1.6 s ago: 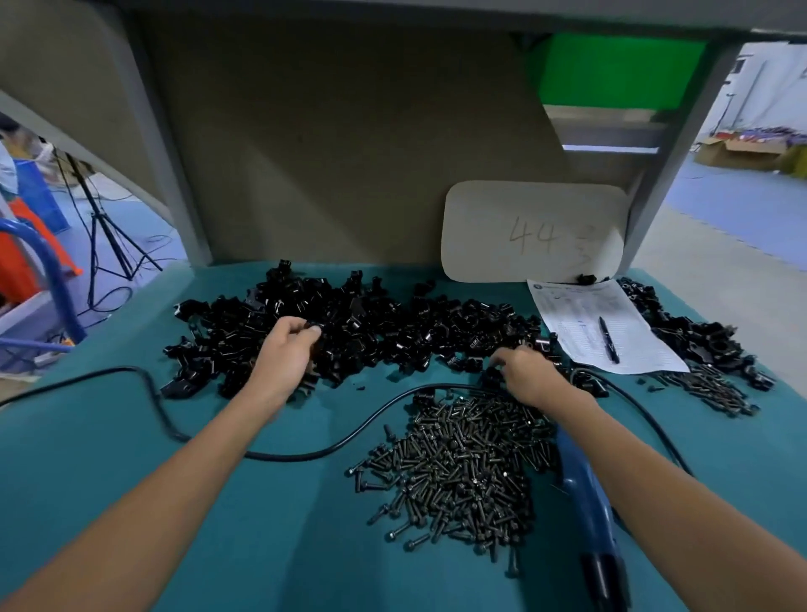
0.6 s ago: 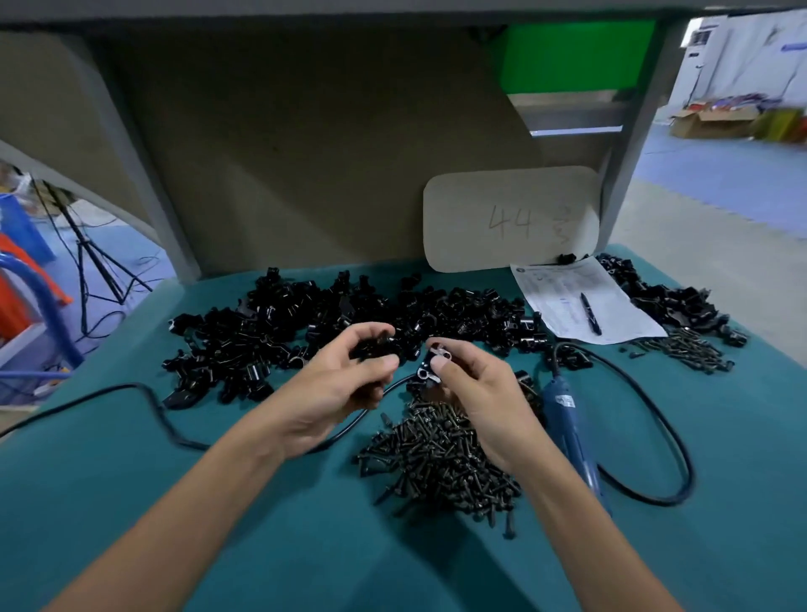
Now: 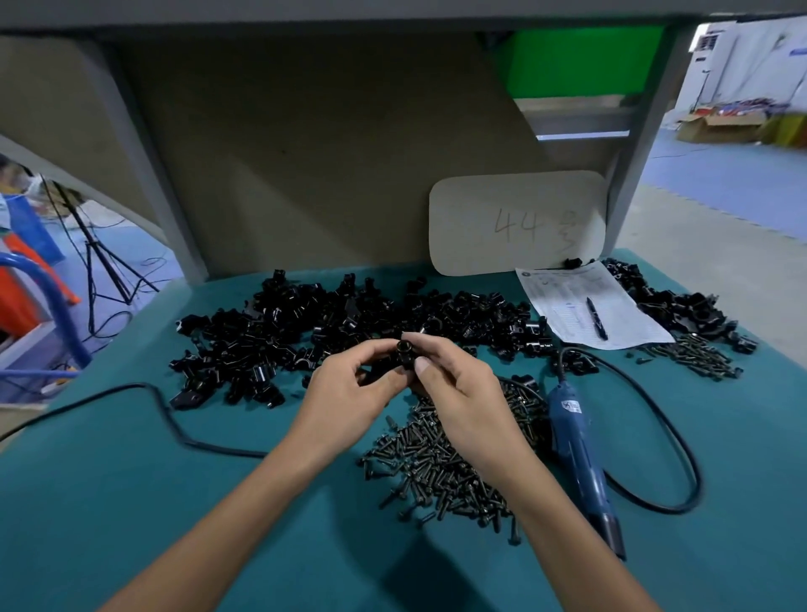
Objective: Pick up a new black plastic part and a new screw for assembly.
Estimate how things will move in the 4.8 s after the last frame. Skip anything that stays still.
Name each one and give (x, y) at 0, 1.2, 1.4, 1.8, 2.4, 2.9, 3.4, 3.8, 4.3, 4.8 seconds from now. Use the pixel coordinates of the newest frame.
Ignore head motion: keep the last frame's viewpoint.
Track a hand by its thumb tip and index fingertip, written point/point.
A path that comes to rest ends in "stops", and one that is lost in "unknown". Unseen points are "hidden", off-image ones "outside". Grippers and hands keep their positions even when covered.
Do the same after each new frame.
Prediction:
black plastic bracket: (385, 362) (408, 355) (410, 355) (409, 360) (385, 425) (389, 429) stops
small black clamp piece: (407, 353) (419, 344) (419, 345) (418, 350) (392, 417) (396, 422) stops
left hand: (408, 368)/(410, 343) (425, 358)/(429, 326) (427, 358)/(428, 322) (424, 362)/(429, 331) (391, 430)/(385, 406) (395, 432)/(389, 405) (394, 432)/(389, 410) (394, 435)/(393, 414) stops
right hand: (422, 361)/(404, 332) (434, 350)/(420, 326) (436, 351)/(420, 327) (428, 355)/(416, 331) (435, 428)/(434, 425) (423, 405)/(416, 408) (414, 407)/(408, 409) (408, 408)/(399, 409) (407, 419)/(403, 418) (401, 403)/(410, 441)

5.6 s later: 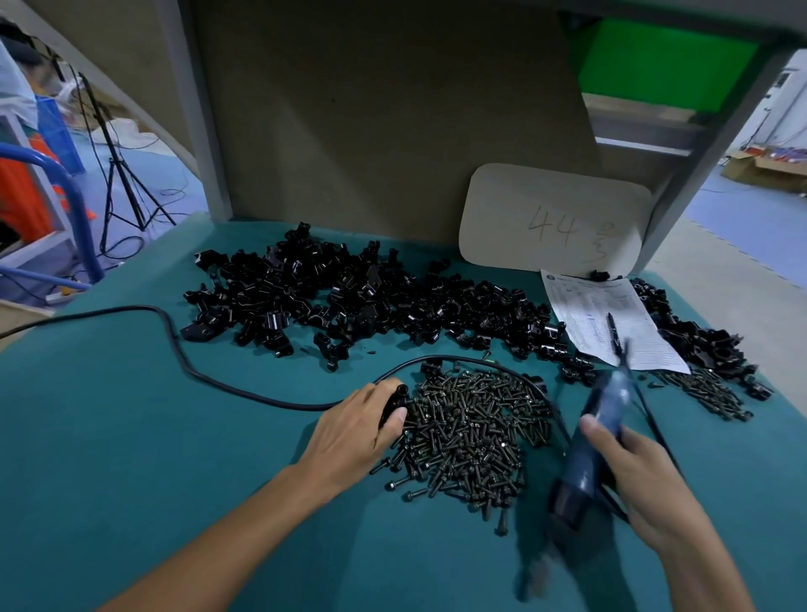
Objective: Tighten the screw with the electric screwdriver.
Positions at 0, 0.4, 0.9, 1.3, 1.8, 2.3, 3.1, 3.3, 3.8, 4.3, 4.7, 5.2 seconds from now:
blue electric screwdriver: (589, 457) (526, 400) (536, 399) (534, 401) (538, 397) (532, 400) (530, 399) (530, 400) (528, 396) (561, 397) (590, 416) (598, 461)
black plastic bracket: (393, 404) (394, 406) (397, 408) (398, 411) (399, 414) (398, 414) (398, 414) (398, 414) (396, 410) (381, 410) (366, 392) (359, 389)
small black clamp piece: (402, 397) (402, 400) (406, 403) (407, 405) (408, 408) (408, 408) (407, 407) (407, 407) (405, 404) (392, 404) (376, 387) (366, 382)
left hand: (402, 405)/(400, 384) (402, 407)/(401, 387) (406, 409)/(403, 390) (406, 414)/(406, 395) (408, 416)/(406, 399) (406, 417)/(405, 398) (407, 416)/(405, 398) (407, 415)/(405, 397) (406, 414)/(400, 400) (390, 404)/(389, 413) (396, 402)/(377, 390) (385, 389)/(362, 367)
right hand: (581, 418)/(574, 425) (549, 377)/(535, 383) (567, 381)/(546, 391) (564, 382)/(542, 391) (565, 384)/(542, 381) (557, 382)/(536, 388) (560, 382)/(533, 384) (559, 383)/(533, 383) (557, 384)/(531, 385) (606, 380)/(565, 375) (579, 411)/(577, 391) (569, 440)/(614, 434)

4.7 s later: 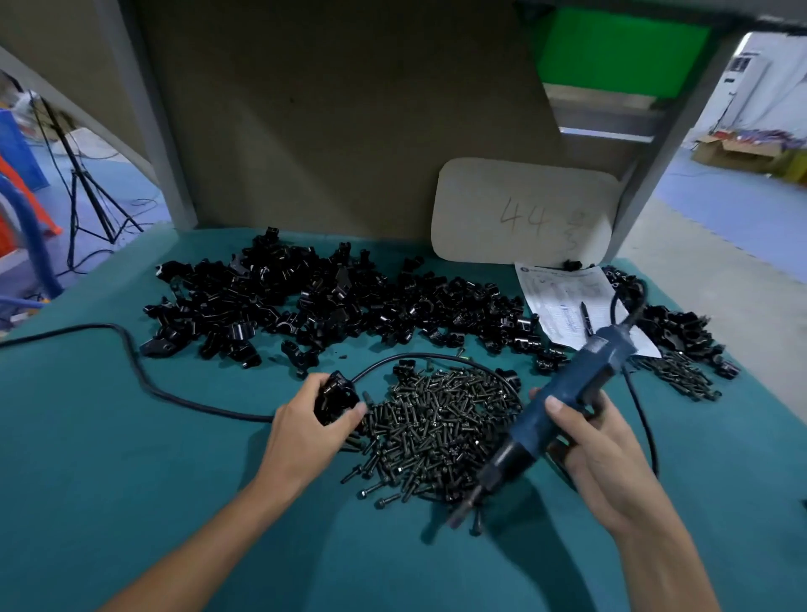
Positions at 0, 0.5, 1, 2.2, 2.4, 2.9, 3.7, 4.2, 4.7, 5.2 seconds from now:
blue electric screwdriver: (552, 410) (569, 453) (570, 452) (570, 452) (570, 452) (570, 452) (570, 452) (582, 448) (529, 400) (509, 405)
black plastic bracket: (334, 399) (327, 397) (335, 401) (362, 414) (363, 417) (364, 419) (367, 424) (365, 424) (367, 435) (369, 440)
small black clamp piece: (344, 392) (334, 389) (344, 393) (369, 408) (371, 412) (372, 413) (375, 419) (373, 419) (376, 429) (377, 433)
dark metal screw: hidden hidden hidden (405, 403) (405, 401) (385, 411) (387, 418) (384, 417) (387, 428) (387, 434)
left hand: (366, 407)/(346, 396) (353, 395)/(329, 373) (354, 392)/(349, 398) (374, 416)/(368, 401) (378, 421)/(370, 404) (379, 425)/(372, 401) (379, 429)/(370, 413) (378, 427)/(363, 420) (381, 437)/(369, 427) (382, 444)/(370, 433)
right hand: (546, 405)/(546, 384) (543, 432)/(587, 424) (470, 409)/(465, 401) (418, 400)/(402, 388) (407, 387)/(404, 401) (393, 409)/(389, 406) (409, 392)/(417, 416) (562, 433)/(569, 438) (569, 380)/(514, 384) (550, 383)/(499, 384)

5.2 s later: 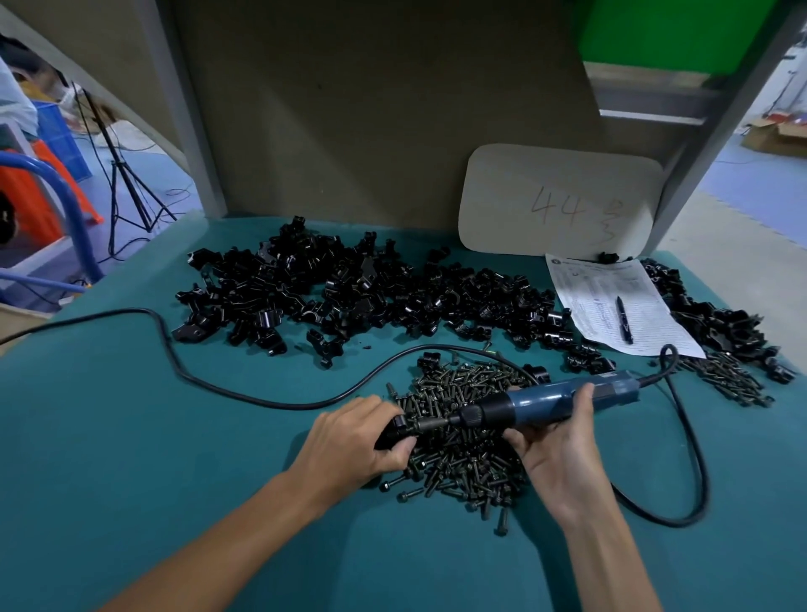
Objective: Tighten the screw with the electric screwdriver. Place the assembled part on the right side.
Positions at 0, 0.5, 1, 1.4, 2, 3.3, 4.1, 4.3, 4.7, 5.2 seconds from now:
blue electric screwdriver: (540, 404) (537, 405) (535, 407) (532, 406) (529, 406) (585, 388) (614, 476) stops
black plastic bracket: (392, 433) (394, 444) (392, 442) (391, 441) (390, 438) (367, 436) (425, 404) (454, 423) (537, 450) outside
small black clamp piece: (401, 427) (403, 438) (402, 436) (401, 436) (399, 433) (378, 431) (438, 393) (466, 416) (557, 449) outside
left hand: (406, 437)/(394, 426) (415, 451)/(393, 440) (411, 446)/(394, 439) (412, 444)/(393, 438) (412, 441)/(389, 436) (398, 437)/(361, 452) (448, 410)/(434, 394) (462, 432)/(463, 400) (530, 461)/(514, 410) (432, 359)/(429, 355)
right hand: (585, 382)/(528, 381) (574, 383)/(523, 385) (568, 387)/(524, 387) (568, 387)/(520, 389) (567, 387)/(519, 385) (644, 379)/(586, 358) (511, 410)/(515, 374) (472, 408)/(464, 381) (537, 446)/(540, 440) outside

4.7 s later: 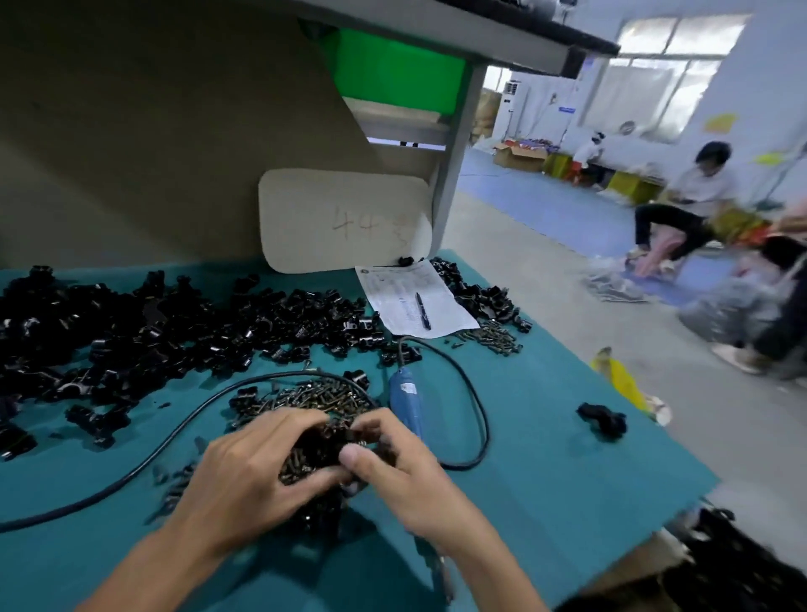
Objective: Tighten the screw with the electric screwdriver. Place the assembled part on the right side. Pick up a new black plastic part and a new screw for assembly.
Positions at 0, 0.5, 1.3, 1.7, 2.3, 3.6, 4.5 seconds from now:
black plastic bracket: (330, 452) (591, 439) (578, 440) hidden hidden hidden hidden
small black clamp piece: (345, 444) (598, 443) (586, 447) hidden hidden hidden hidden
black plastic bracket: hidden hidden (114, 420) (98, 392) (174, 412) (217, 413) (212, 411)
small black clamp piece: hidden hidden hidden hidden (271, 427) (259, 407) (246, 391)
left hand: (338, 463)/(323, 421) (232, 396)/(233, 393) (133, 425)/(120, 396) (134, 402)/(110, 370) (152, 362)/(202, 398) (243, 409)/(248, 388) (235, 406)/(240, 382)
right hand: (341, 447)/(347, 440) (597, 435)/(608, 442) (366, 363)/(354, 354) (368, 366)/(369, 359) (268, 409)/(250, 389) (272, 418)/(250, 387) (260, 402)/(247, 382)

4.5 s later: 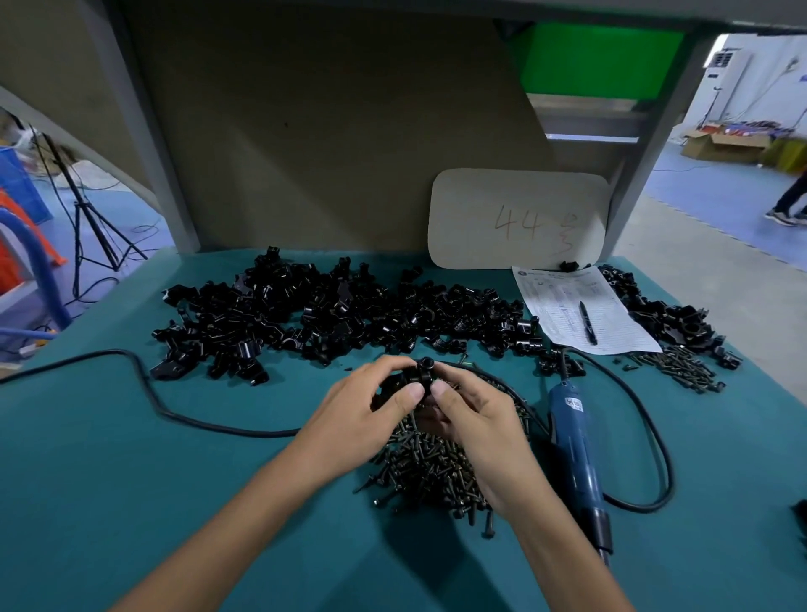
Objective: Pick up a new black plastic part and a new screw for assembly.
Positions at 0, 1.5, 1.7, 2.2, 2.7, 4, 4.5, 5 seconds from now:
black plastic bracket: (400, 384) (414, 378) (413, 379) (398, 380) (378, 413) (380, 416) stops
small black clamp piece: (426, 372) (429, 367) (426, 368) (409, 369) (385, 403) (388, 407) stops
left hand: (420, 383)/(421, 363) (431, 382)/(437, 340) (427, 384)/(434, 346) (410, 383)/(407, 357) (389, 415)/(384, 387) (390, 422)/(388, 392) stops
right hand: (435, 384)/(426, 364) (436, 380)/(425, 358) (431, 384)/(421, 363) (428, 392)/(431, 371) (442, 417)/(447, 400) (412, 410)/(403, 406) (414, 405)/(401, 409) (404, 411)/(402, 413)

